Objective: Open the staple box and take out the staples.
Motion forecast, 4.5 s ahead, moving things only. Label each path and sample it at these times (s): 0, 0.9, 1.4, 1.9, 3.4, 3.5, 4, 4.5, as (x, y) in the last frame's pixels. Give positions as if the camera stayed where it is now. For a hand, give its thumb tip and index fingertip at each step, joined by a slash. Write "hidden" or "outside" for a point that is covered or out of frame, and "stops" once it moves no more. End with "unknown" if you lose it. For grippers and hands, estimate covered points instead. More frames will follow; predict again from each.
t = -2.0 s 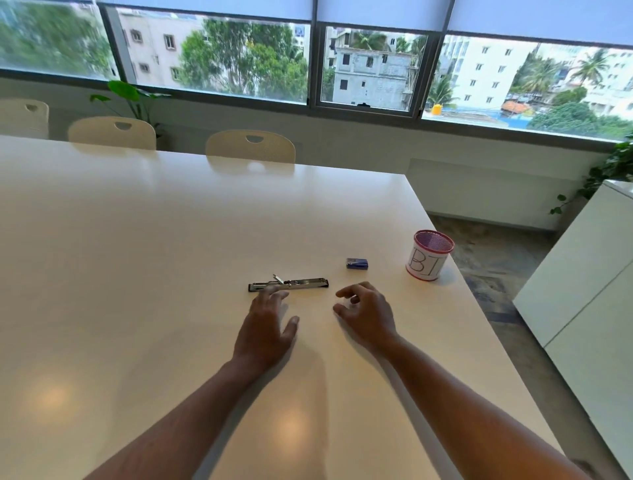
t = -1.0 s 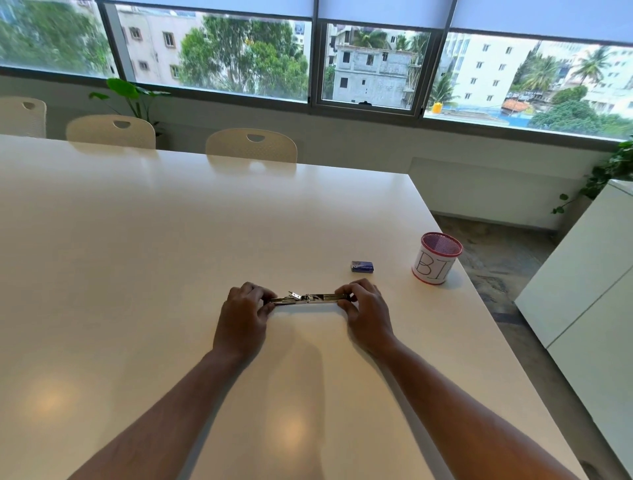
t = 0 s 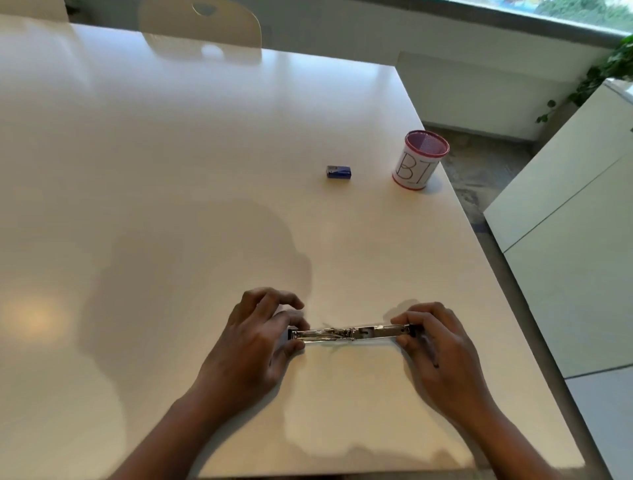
small blue staple box: (338, 172) (338, 172) (338, 172) (336, 186) (344, 259) stops
left hand: (302, 344)/(306, 329) (313, 254)/(307, 240) (325, 211)/(314, 193) (314, 200)/(311, 184) (336, 258)/(334, 249) stops
right hand: (402, 338)/(397, 324) (363, 243)/(364, 236) (342, 180)/(356, 161) (341, 193)/(343, 180) (364, 259)/(364, 254) (359, 259)/(360, 254) (362, 264)/(365, 263) (358, 258)/(363, 257)

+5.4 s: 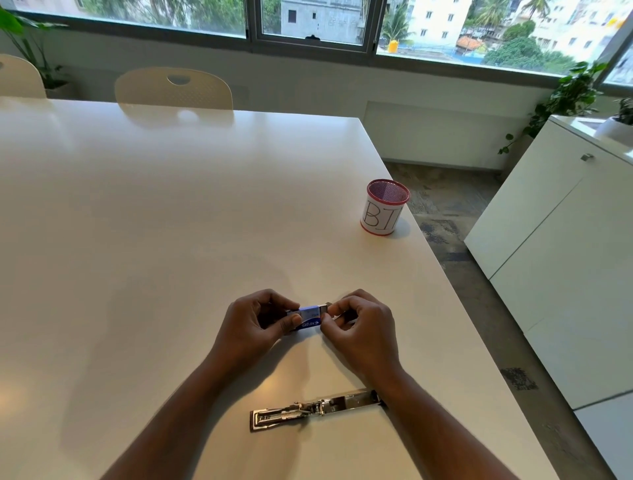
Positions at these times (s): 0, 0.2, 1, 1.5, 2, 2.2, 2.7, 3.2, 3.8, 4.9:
small blue staple box: (309, 317) (309, 316) (310, 314) (309, 312) (310, 314) (310, 316) (309, 313) (310, 310) (305, 301) (298, 299)
strip of staples: hidden hidden hidden hidden hidden hidden hidden hidden (334, 297) (318, 306)
left hand: (299, 321)/(297, 309) (298, 320)/(296, 309) (296, 318)/(295, 307) (296, 317)/(295, 307) (299, 322)/(296, 310) (300, 322)/(297, 311) (299, 321)/(296, 310) (296, 317)/(296, 307) (290, 309)/(289, 298) (286, 306)/(287, 295)
right hand: (324, 316)/(329, 315) (324, 316)/(332, 315) (328, 312)/(330, 307) (321, 311)/(328, 310) (324, 309)/(330, 314) (321, 312)/(329, 319) (323, 310)/(327, 310) (327, 305)/(330, 308) (340, 297)/(341, 294) (321, 310)/(324, 305)

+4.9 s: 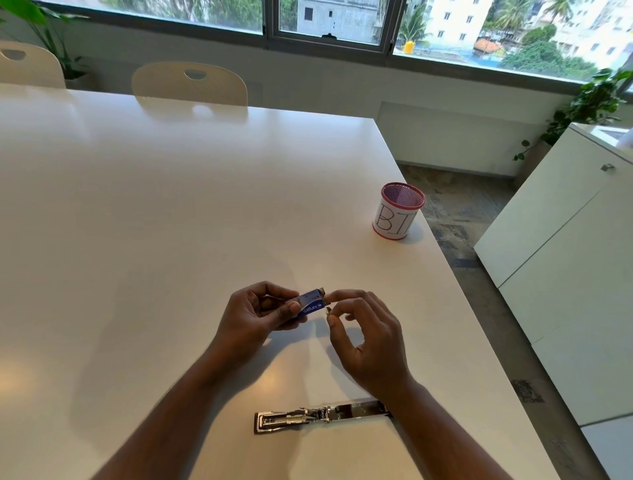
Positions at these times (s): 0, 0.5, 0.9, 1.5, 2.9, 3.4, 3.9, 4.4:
small blue staple box: (309, 302) (311, 302) (310, 307) (311, 303) (309, 303) (308, 303) (307, 301) (329, 255)
strip of staples: (328, 311) (331, 309) (326, 313) (342, 302) (336, 307) (341, 302) (351, 299) (359, 256)
left hand: (296, 308)/(297, 297) (296, 309)/(297, 297) (297, 312)/(298, 300) (294, 309)/(294, 298) (298, 310)/(297, 300) (290, 307)/(296, 293) (290, 301)/(286, 289) (319, 259)/(314, 249)
right hand: (331, 314)/(334, 310) (334, 314)/(338, 310) (326, 319)/(330, 315) (347, 305)/(347, 305) (337, 311)/(341, 309) (346, 306)/(345, 302) (355, 302)/(351, 298) (360, 260)/(358, 262)

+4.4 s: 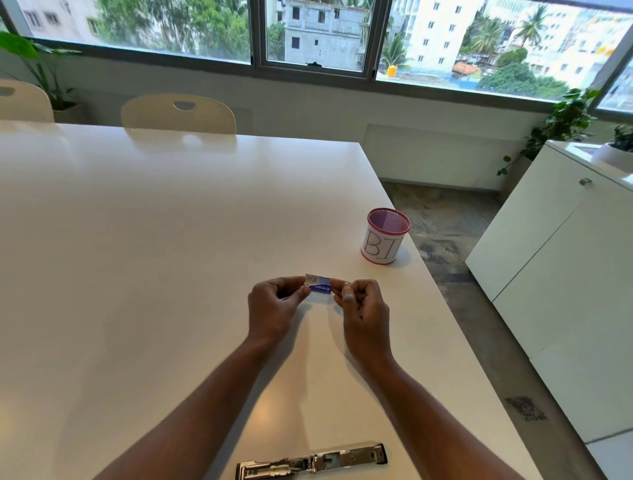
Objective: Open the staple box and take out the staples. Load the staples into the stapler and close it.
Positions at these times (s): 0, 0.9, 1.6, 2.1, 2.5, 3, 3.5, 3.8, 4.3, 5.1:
small blue staple box: (318, 284) (321, 260) stops
strip of staples: (347, 284) (347, 277) (303, 391) (303, 393) (274, 442) (280, 463) (280, 467) (275, 467) (274, 467) hidden
left hand: (307, 289)/(302, 279) (304, 293)/(306, 273) (300, 404)/(297, 387) (302, 395)/(299, 387) outside/(262, 450) outside/(255, 469) stops
right hand: (348, 288)/(347, 290) (347, 280)/(347, 280) (300, 399)/(308, 387) (308, 399)/(308, 393) (273, 447)/(263, 434) (282, 470)/(277, 454) (284, 469)/(279, 461) (282, 470)/(276, 461) (283, 465)/(276, 467) outside/(288, 470)

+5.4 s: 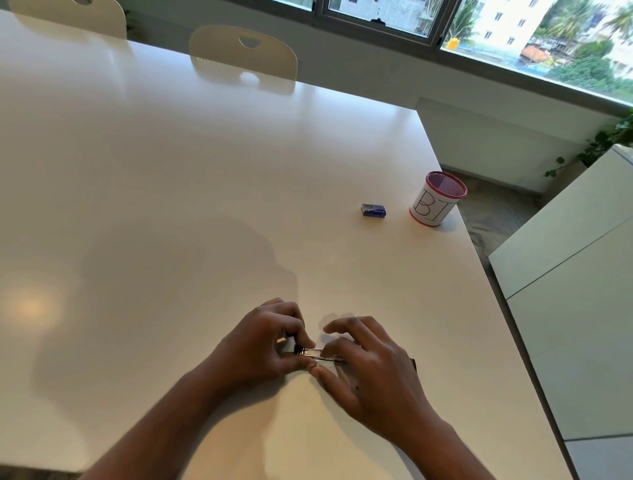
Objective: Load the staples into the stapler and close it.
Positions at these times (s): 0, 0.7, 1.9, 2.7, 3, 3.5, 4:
metal stapler: (351, 357) (354, 357) (343, 359) (355, 360) (357, 357) (329, 358) (332, 353)
left hand: (321, 366)/(313, 350) (317, 367)/(314, 348) (318, 359)/(318, 347) (311, 364)/(318, 346) (313, 358)/(316, 348) (322, 365)/(323, 348) (309, 352)/(325, 324)
right hand: (313, 366)/(325, 358) (354, 355)/(361, 338) (336, 360)/(327, 354) (394, 378)/(393, 359) (388, 373)/(395, 358) (337, 364)/(337, 349) (332, 356)/(335, 344)

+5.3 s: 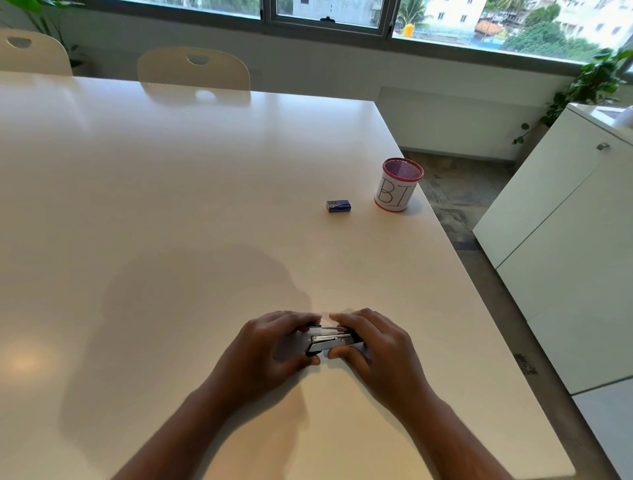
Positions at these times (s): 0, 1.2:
metal stapler: (331, 339) (346, 266)
left hand: (318, 356)/(319, 316) (325, 279)/(321, 249)
right hand: (329, 345)/(336, 317) (360, 272)/(353, 258)

